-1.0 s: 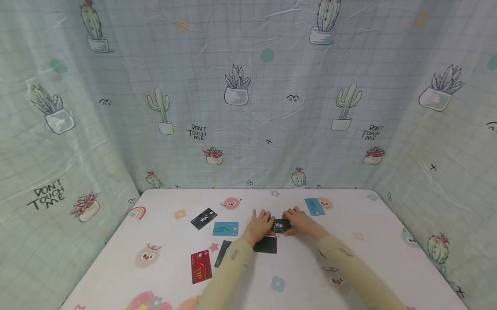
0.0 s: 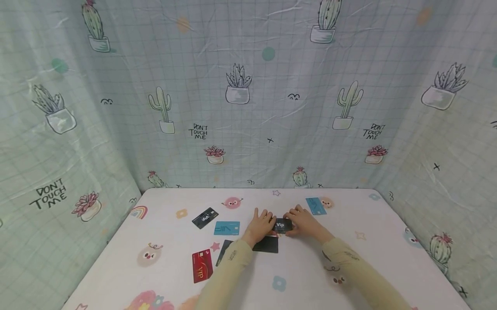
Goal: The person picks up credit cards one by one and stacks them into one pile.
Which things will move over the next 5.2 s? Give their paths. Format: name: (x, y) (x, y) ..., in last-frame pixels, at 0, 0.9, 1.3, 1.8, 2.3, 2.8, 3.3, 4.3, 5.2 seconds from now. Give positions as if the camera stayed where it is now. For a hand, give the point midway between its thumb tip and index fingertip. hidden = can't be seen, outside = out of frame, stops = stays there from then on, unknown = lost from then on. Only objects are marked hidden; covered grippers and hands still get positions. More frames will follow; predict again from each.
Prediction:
black VIP card: (283, 225) (281, 225) (280, 225) (280, 226) (279, 227) (278, 230) (275, 234) (264, 241) (264, 242)
left hand: (274, 226) (273, 226) (272, 226) (272, 227) (271, 228) (270, 231) (267, 235) (254, 242) (254, 245)
right hand: (283, 228) (282, 227) (282, 226) (282, 228) (281, 229) (280, 232) (279, 236) (270, 244) (271, 245)

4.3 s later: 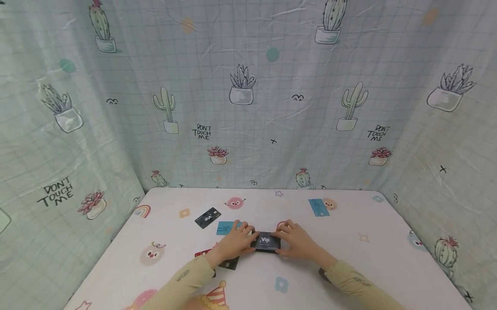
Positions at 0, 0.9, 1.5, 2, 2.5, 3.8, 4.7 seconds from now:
left hand: (256, 243) (256, 246) (258, 247) (258, 247) (258, 247) (258, 231) (258, 223)
right hand: (272, 244) (273, 246) (274, 247) (274, 248) (276, 247) (299, 228) (315, 211)

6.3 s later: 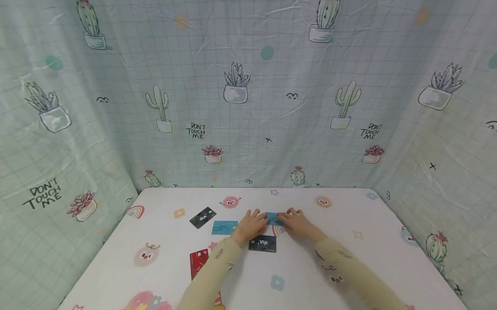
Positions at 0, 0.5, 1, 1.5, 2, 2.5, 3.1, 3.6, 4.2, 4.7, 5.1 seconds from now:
blue VIP card: (276, 219) (275, 219) (276, 221) (269, 221) (269, 221) (269, 223) (268, 221) (269, 221) (268, 222) (267, 224) (266, 228)
left hand: (267, 224) (266, 225) (271, 221) (262, 224) (262, 223) (262, 223) (261, 222) (262, 223) (259, 223) (259, 225) (258, 229)

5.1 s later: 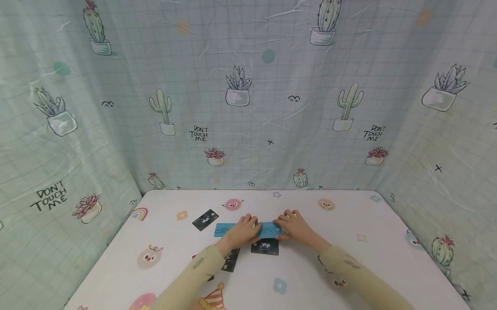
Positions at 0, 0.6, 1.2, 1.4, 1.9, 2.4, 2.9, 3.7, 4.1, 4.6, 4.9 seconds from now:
blue VIP card: (269, 230) (267, 236) (266, 242) stops
left hand: (260, 232) (258, 240) (257, 246) (256, 247) (258, 248) (256, 247) (257, 247) (256, 247) (256, 246) (250, 264) (243, 274)
right hand: (273, 231) (273, 238) (273, 244) (272, 246) (273, 248) (273, 249) (273, 249) (273, 249) (273, 249) (273, 252) (269, 256)

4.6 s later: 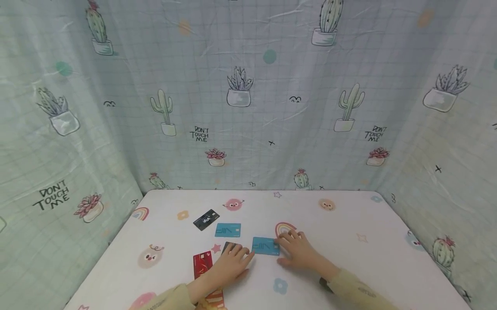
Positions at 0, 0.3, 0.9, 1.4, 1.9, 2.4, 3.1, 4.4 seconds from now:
black VIP card: (231, 250) (231, 250) (231, 250) (228, 257) (229, 256) (229, 258) (232, 257) (232, 261)
left hand: (251, 264) (244, 274) (223, 284) (225, 286) (223, 285) (221, 283) (220, 268) (222, 265)
right hand: (274, 252) (270, 256) (248, 267) (237, 262) (238, 264) (239, 270) (238, 272) (236, 261)

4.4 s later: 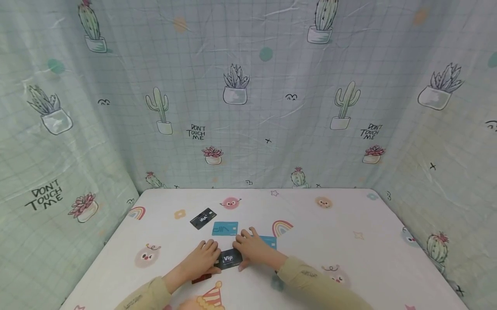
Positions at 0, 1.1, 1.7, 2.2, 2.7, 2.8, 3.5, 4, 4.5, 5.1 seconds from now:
black VIP card: (228, 259) (229, 259) (229, 259) (231, 260) (236, 261) (238, 261) (248, 260) (255, 258) (259, 254) (262, 247)
left hand: (219, 264) (220, 263) (218, 261) (222, 262) (226, 264) (227, 265) (237, 264) (244, 262) (249, 257) (252, 249)
right hand: (233, 260) (234, 262) (233, 261) (236, 261) (241, 262) (243, 262) (252, 261) (259, 259) (264, 256) (268, 250)

